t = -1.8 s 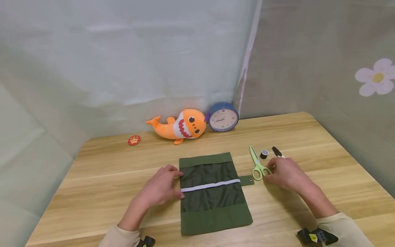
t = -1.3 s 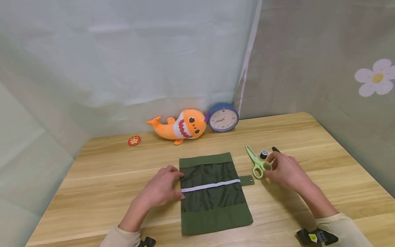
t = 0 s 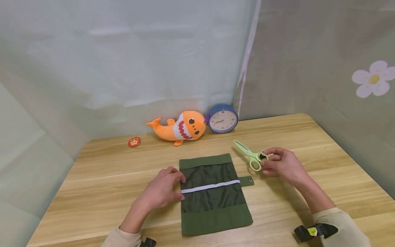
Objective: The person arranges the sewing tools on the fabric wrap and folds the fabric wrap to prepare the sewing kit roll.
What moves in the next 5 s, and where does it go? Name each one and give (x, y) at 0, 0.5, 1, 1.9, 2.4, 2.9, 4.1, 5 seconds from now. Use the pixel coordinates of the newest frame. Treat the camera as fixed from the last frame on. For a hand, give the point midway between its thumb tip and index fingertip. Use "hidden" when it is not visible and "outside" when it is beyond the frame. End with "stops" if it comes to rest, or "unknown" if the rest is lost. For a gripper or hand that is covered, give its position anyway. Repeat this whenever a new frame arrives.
light green scissors: (251, 154) (240, 151) (225, 152) (213, 162) (210, 166) (206, 170) (190, 178) (188, 184)
right hand: (256, 159) (247, 154) (232, 153) (219, 154) (213, 156) (205, 156) (181, 161) (186, 171)

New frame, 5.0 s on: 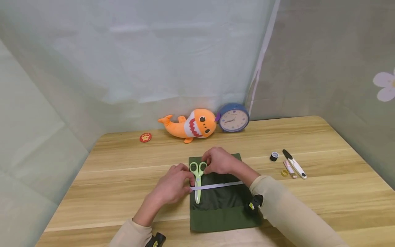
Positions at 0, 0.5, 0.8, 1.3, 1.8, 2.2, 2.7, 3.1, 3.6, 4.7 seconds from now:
light green scissors: (198, 180) (198, 183) (197, 185) (197, 186) (199, 189) stops
black thread spool: (274, 156) (274, 156) (274, 156) (274, 156) (274, 156) (274, 156) (274, 156) (274, 155) (263, 152) (215, 165)
left hand: (185, 190) (185, 185) (185, 182) (186, 181) (186, 181) (192, 182) (198, 188) stops
right hand: (196, 168) (195, 170) (195, 172) (194, 173) (203, 159) (243, 145) (265, 151) (266, 155) (256, 150) (211, 164)

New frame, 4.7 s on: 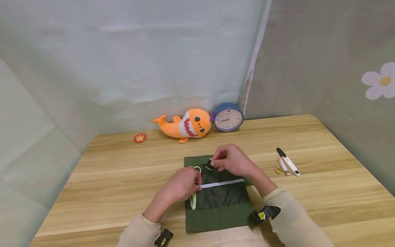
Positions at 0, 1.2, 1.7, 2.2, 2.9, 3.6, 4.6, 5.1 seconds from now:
black thread spool: (210, 165) (204, 176) (204, 177) (204, 179) (203, 185) stops
left hand: (193, 190) (191, 186) (191, 184) (191, 184) (191, 184) (191, 185) (191, 184) (195, 181)
right hand: (206, 164) (199, 176) (198, 178) (197, 176) (197, 182) (198, 188) (199, 178) (232, 150)

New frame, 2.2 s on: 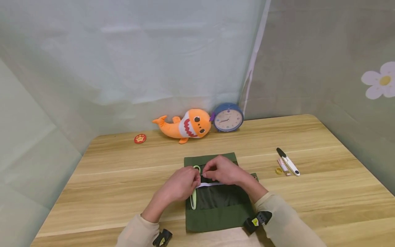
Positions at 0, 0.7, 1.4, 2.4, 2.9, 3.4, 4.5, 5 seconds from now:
black thread spool: (204, 179) (203, 186) (203, 186) (203, 186) (204, 189) stops
left hand: (191, 185) (190, 185) (191, 185) (191, 185) (194, 182) (205, 180) (204, 187) (204, 187)
right hand: (197, 176) (197, 182) (198, 188) (199, 179) (232, 150) (276, 150) (287, 171) (288, 170)

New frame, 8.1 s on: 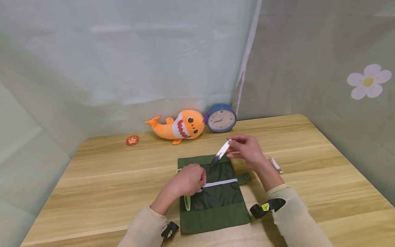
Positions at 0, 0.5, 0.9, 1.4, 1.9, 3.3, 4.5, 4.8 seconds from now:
white thread snips with black cap: (221, 152) (216, 160) (213, 164) (210, 170) (208, 178) (208, 186) (210, 191) (210, 191)
right hand: (223, 141) (212, 147) (209, 149) (203, 155) (199, 162) (199, 171) (208, 162) (224, 154)

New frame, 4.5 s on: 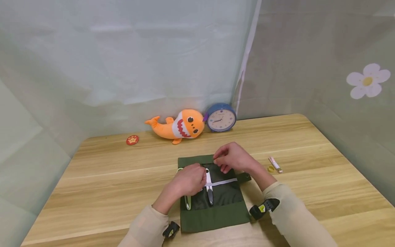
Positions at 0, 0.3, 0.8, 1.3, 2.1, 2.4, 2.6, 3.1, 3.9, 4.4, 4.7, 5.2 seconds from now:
gold thimble ring: (271, 169) (271, 169) (271, 169) (271, 169) (268, 165) (254, 159) (238, 157) (219, 173) (219, 177) hidden hidden hidden
left hand: (196, 183) (195, 183) (198, 183) (204, 176) (206, 185) (206, 186) (206, 186) (206, 186) (205, 183) stops
right hand: (208, 161) (223, 154) (256, 153) (266, 166) (262, 167) (248, 160) (232, 159) (213, 174) (213, 177) (213, 177) (212, 178) (212, 181)

